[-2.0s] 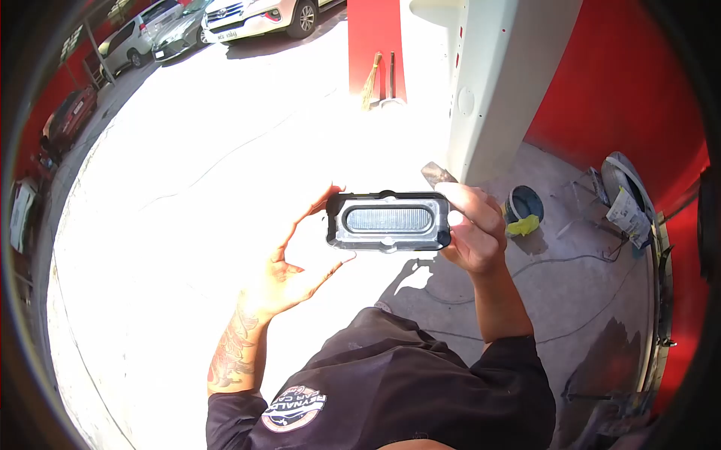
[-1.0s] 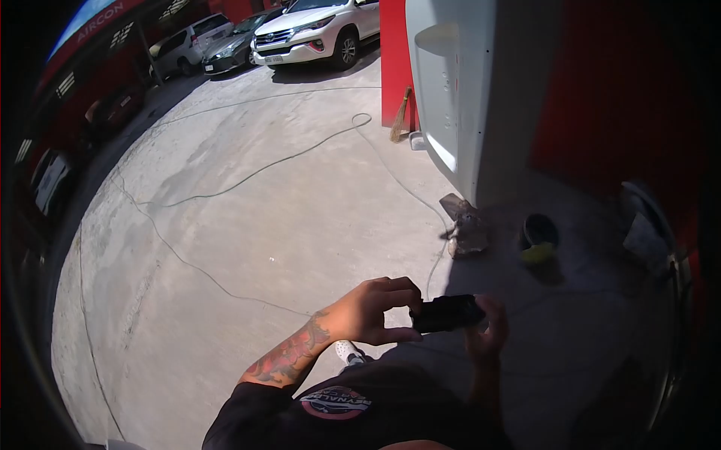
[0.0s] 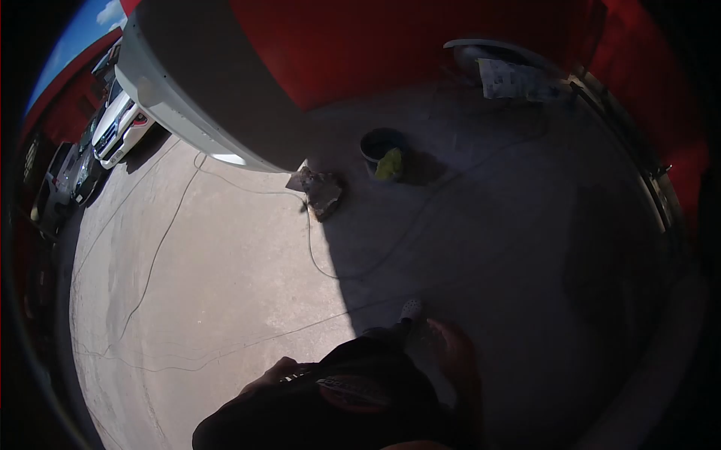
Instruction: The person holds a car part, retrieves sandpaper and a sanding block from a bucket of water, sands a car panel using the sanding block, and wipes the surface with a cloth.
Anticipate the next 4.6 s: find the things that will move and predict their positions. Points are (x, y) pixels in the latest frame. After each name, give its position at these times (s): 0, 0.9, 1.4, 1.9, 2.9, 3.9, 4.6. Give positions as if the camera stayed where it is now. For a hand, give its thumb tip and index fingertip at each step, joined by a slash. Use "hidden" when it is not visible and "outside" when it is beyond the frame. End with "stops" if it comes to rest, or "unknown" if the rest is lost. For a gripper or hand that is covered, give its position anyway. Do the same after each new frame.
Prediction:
black rectangular car part: (302, 370) (484, 257) (493, 302) outside outside outside outside
left hand: (304, 364)/(300, 368) (484, 266)/(476, 259) (501, 313)/(490, 312) outside outside outside outside
right hand: (428, 340)/(432, 323) (552, 253)/(550, 245) (547, 189)/(540, 177) (478, 371)/(468, 363) (341, 395)/(343, 389) outside/(403, 449) outside

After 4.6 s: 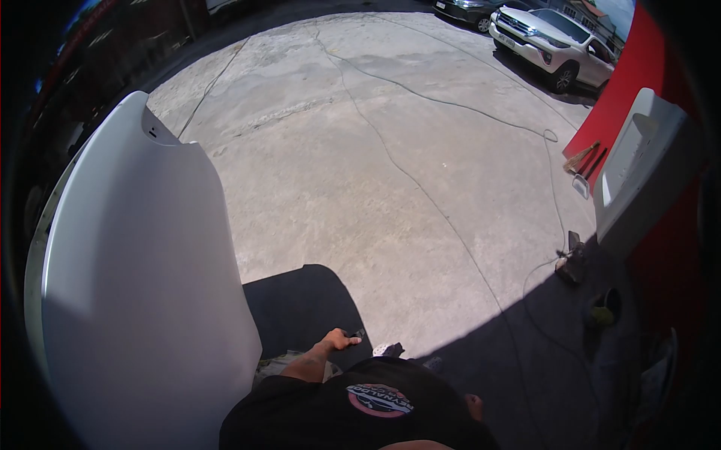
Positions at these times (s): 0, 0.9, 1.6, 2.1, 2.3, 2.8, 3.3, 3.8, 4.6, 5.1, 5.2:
right hand: (466, 394)/(465, 395) (463, 395)/(462, 396) (460, 400)/(459, 401) stops

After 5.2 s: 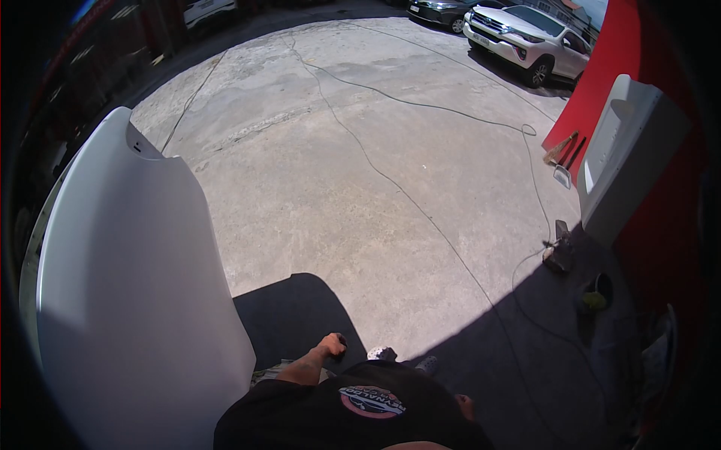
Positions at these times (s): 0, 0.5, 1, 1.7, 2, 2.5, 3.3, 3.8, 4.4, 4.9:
black rectangular car part: (340, 345) (339, 346) (344, 347) (350, 348) (353, 354) (353, 354) (355, 344) (355, 344) (357, 354) (347, 347)

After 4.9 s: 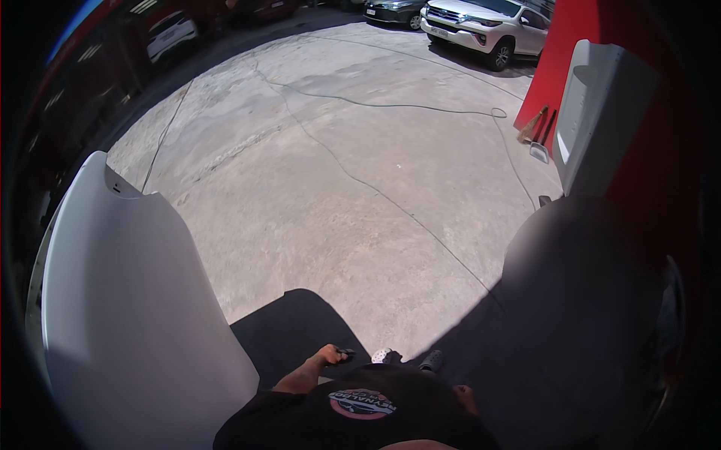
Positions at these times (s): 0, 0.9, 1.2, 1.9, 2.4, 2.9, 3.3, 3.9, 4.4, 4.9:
black rectangular car part: (345, 353) (346, 349) (355, 346) (405, 332) (432, 318) (486, 286) (584, 248) (667, 299) (668, 342) hidden
left hand: (345, 357)/(339, 355) (343, 358)/(347, 349) (354, 353)/(356, 347) (407, 339)/(405, 331) (434, 324)/(431, 317) (493, 287)/(484, 289) (584, 245)/(581, 248) (666, 296)/(666, 297) (668, 339)/(669, 340) unknown
right hand: (452, 387)/(453, 389) (453, 389)/(454, 391) (461, 385)/(463, 387) (499, 368)/(498, 370) (516, 369)/(514, 370) (559, 338)/(555, 343) (538, 369)/(534, 371) (621, 375)/(618, 376) (669, 343)/(667, 346) unknown

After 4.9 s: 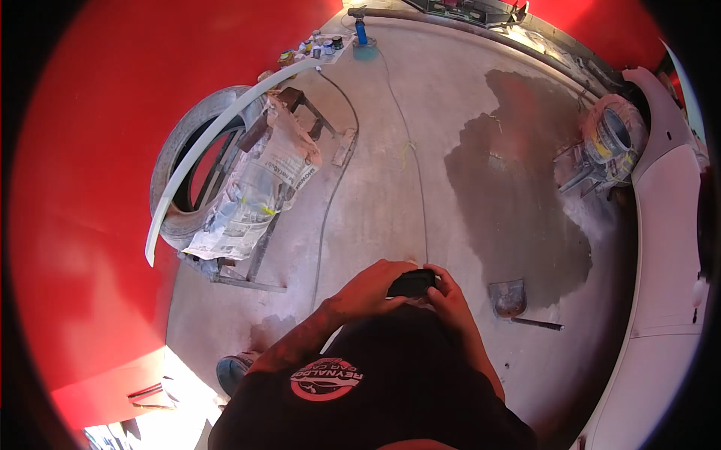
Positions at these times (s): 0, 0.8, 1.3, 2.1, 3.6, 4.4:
black rectangular car part: (412, 285) (368, 40) (374, 11) outside (336, 22) (340, 26)
left hand: (404, 301)/(415, 268) (359, 41)/(353, 36) (365, 13)/(369, 9) outside (291, 19)/(291, 22) (295, 10)/(293, 15)
right hand: (426, 292)/(425, 268) (378, 40)/(380, 38) (379, 6)/(372, 11) outside (331, 22)/(331, 26) (338, 25)/(342, 27)

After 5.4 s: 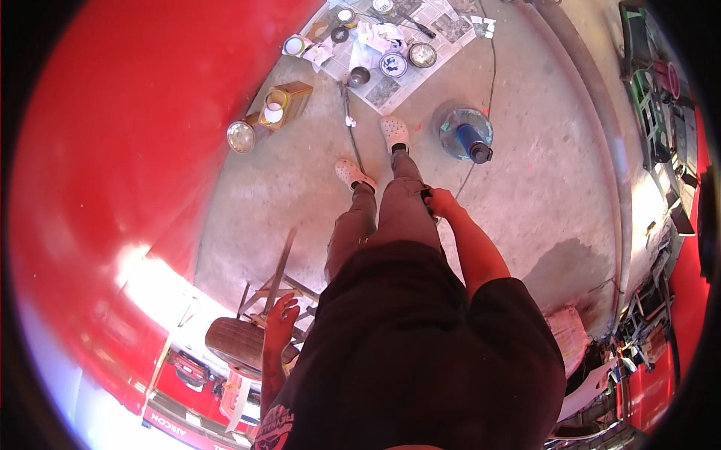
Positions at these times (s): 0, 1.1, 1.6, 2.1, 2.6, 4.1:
left hand: (297, 307)/(293, 294) (435, 371)/(436, 366) (416, 392)/(417, 389) (417, 371)/(420, 367) (382, 401)/(383, 399) (268, 348)/(268, 350)
right hand: (422, 201)/(428, 197) (379, 259)/(378, 254) (366, 354)/(365, 349) (359, 391)/(359, 389) (336, 354)/(338, 351) (265, 329)/(264, 326)

